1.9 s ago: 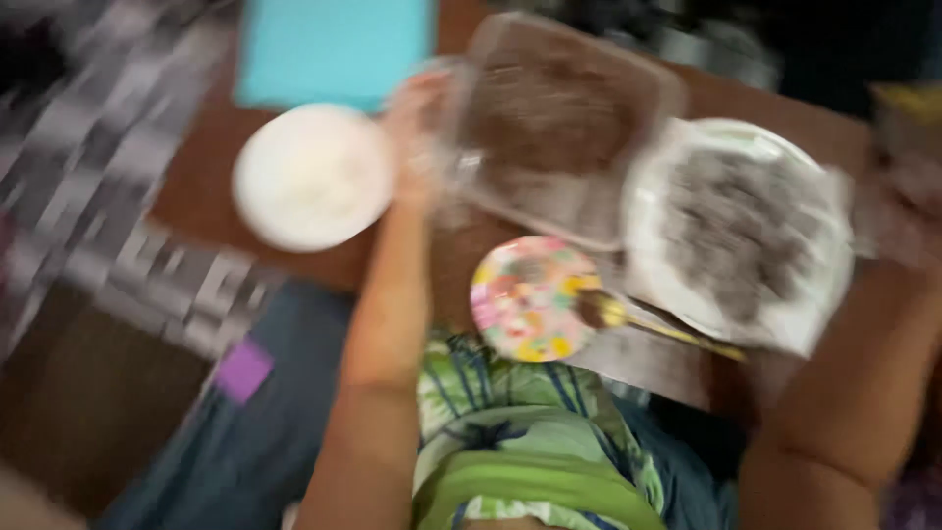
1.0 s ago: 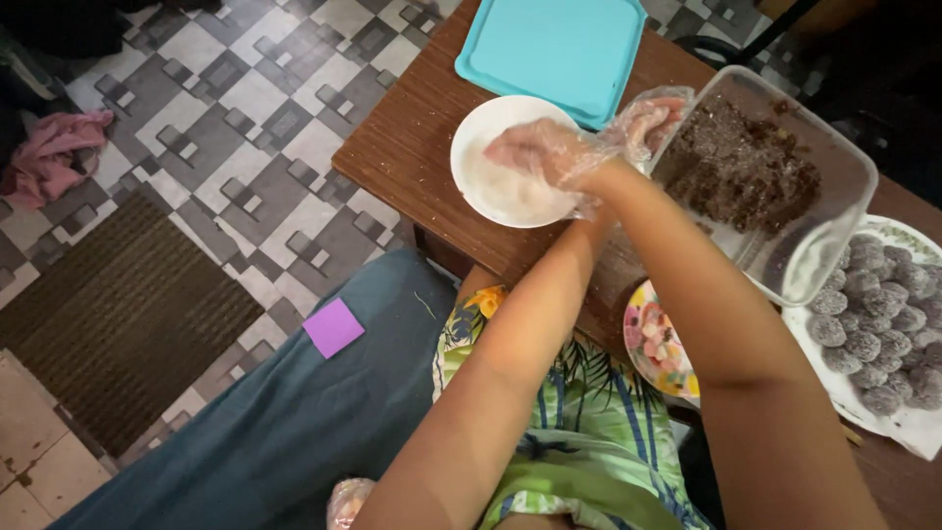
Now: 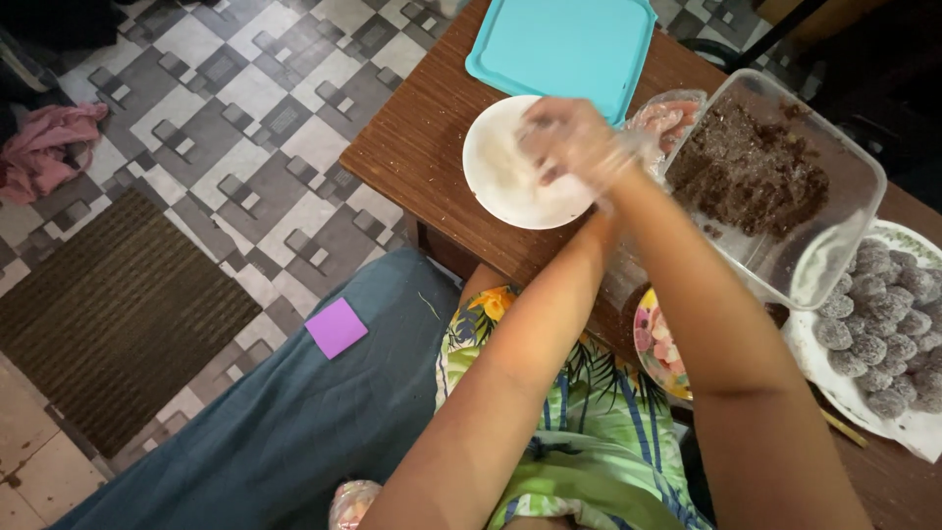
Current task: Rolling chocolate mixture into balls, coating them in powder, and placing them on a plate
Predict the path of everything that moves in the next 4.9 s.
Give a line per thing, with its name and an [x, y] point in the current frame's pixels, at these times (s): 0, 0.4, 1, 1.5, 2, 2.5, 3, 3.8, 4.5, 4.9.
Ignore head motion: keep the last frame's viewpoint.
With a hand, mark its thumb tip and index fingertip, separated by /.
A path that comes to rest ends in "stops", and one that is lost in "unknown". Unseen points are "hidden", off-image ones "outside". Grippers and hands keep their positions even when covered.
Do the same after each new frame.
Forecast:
powder-coated chocolate ball: [513, 172] [516, 171] [521, 169] [519, 173] [551, 148] [547, 141] [543, 135] [708, 162] [764, 304] [757, 303]
left hand: [683, 111]/[696, 102] [672, 110]/[691, 104] [677, 114]/[694, 105] [679, 115]/[693, 105] [692, 116]/[715, 91] [684, 116]/[710, 92] [686, 110]/[707, 93] [655, 123]/[663, 103] [764, 323]/[754, 282] [758, 328]/[748, 284]
right hand: [520, 146]/[517, 129] [517, 149]/[526, 141] [526, 128]/[519, 132] [506, 182]/[514, 176] [537, 124]/[536, 133] [537, 142]/[515, 128] [537, 122]/[529, 126] [707, 191]/[731, 141] [801, 326]/[829, 306] [818, 327]/[830, 314]

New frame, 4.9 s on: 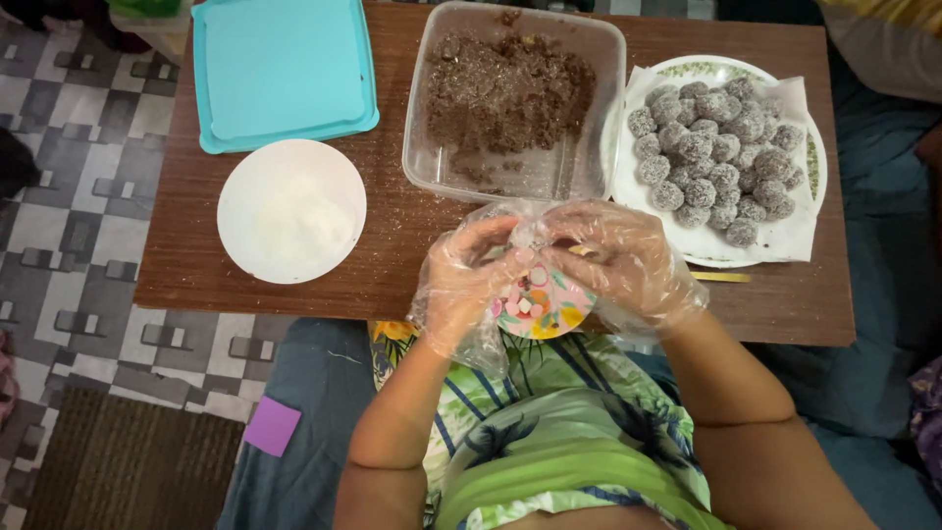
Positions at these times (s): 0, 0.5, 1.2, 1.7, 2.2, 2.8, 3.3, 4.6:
powder-coated chocolate ball: [528, 236] [525, 237] [522, 231] [537, 232] [526, 237] [517, 239] [515, 231] [513, 250]
left hand: [535, 260]/[515, 221] [536, 259]/[518, 221] [524, 253]/[508, 218] [519, 249]/[518, 222] [529, 259]/[517, 225] [522, 240]/[526, 208] [514, 232]/[522, 207] [544, 265]/[523, 230]

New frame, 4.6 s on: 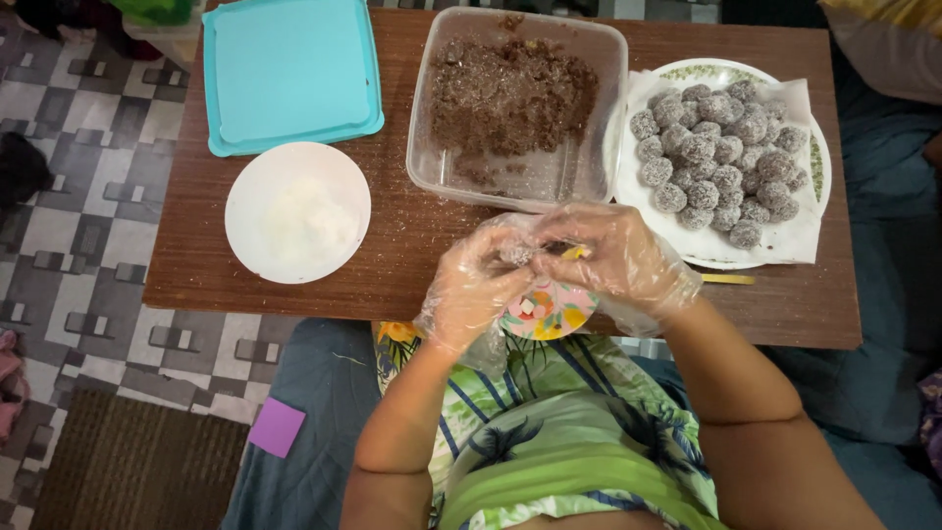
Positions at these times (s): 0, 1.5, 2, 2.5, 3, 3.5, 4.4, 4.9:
powder-coated chocolate ball: [515, 252] [534, 230] hidden hidden hidden hidden hidden hidden
left hand: [546, 267]/[525, 233] [519, 246]/[516, 221] [503, 227]/[507, 206] [486, 226]/[506, 196] [455, 228]/[463, 190] [402, 236]/[447, 181] [336, 230]/[368, 204] [316, 247]/[341, 188]
right hand: [533, 255]/[529, 236] [546, 243]/[548, 222] [561, 256]/[553, 253] [503, 284]/[486, 252] [493, 281]/[475, 263] [466, 271]/[459, 243] [402, 333]/[346, 280] [380, 228]/[376, 182]

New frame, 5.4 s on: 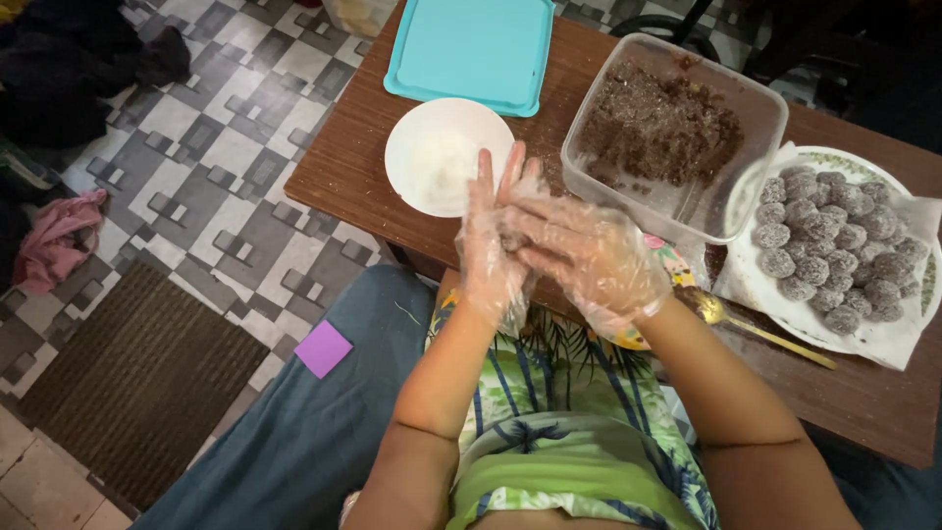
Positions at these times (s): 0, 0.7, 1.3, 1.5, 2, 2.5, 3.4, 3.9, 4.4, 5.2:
powder-coated chocolate ball: [509, 236] [508, 226] [507, 217] [507, 214] [453, 215] [414, 182] [447, 145] [435, 178] [431, 177] [427, 175]
left hand: [467, 182]/[484, 149] [468, 190]/[480, 155] [455, 186]/[473, 149] [447, 185]/[469, 145] [433, 180]/[432, 163] [381, 160]/[395, 141] [387, 126]/[365, 93] [385, 153]/[355, 115] [386, 157]/[350, 121] [387, 159]/[356, 125]
right hand: [522, 252]/[504, 215] [529, 223]/[515, 191] [488, 243]/[463, 199] [506, 229]/[490, 180] [505, 152]/[497, 136] [473, 160]/[477, 161] [448, 157]/[429, 129] [441, 169]/[440, 162] [429, 176]/[428, 171] [432, 180]/[428, 177]

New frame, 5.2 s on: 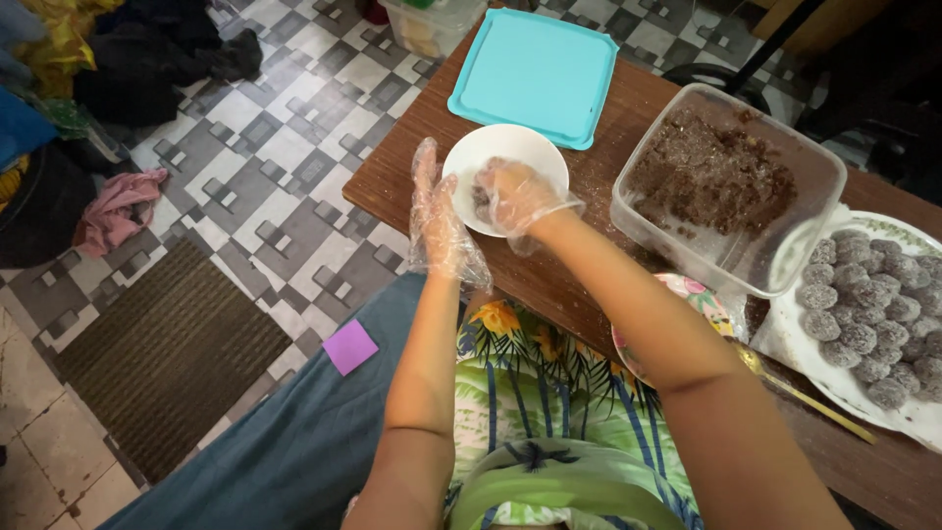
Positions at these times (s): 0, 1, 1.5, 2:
powder-coated chocolate ball: [483, 196] [489, 198] [486, 194] [516, 177]
right hand: [486, 201]/[483, 197] [478, 190]/[470, 172] [478, 183]/[483, 173] [497, 183]/[490, 161]

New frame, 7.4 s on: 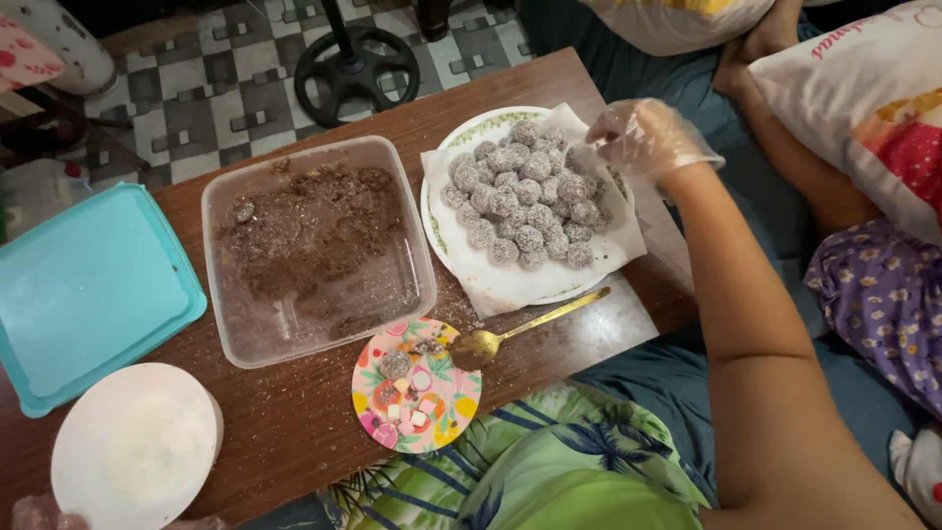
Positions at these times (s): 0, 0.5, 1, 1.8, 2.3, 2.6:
powder-coated chocolate ball: [584, 158] [586, 144] [445, 241] outside [19, 504] outside
right hand: [583, 157]/[586, 145] [582, 157]/[584, 139] [366, 216]/[346, 221] outside/[17, 498] outside [158, 431]/[161, 441]

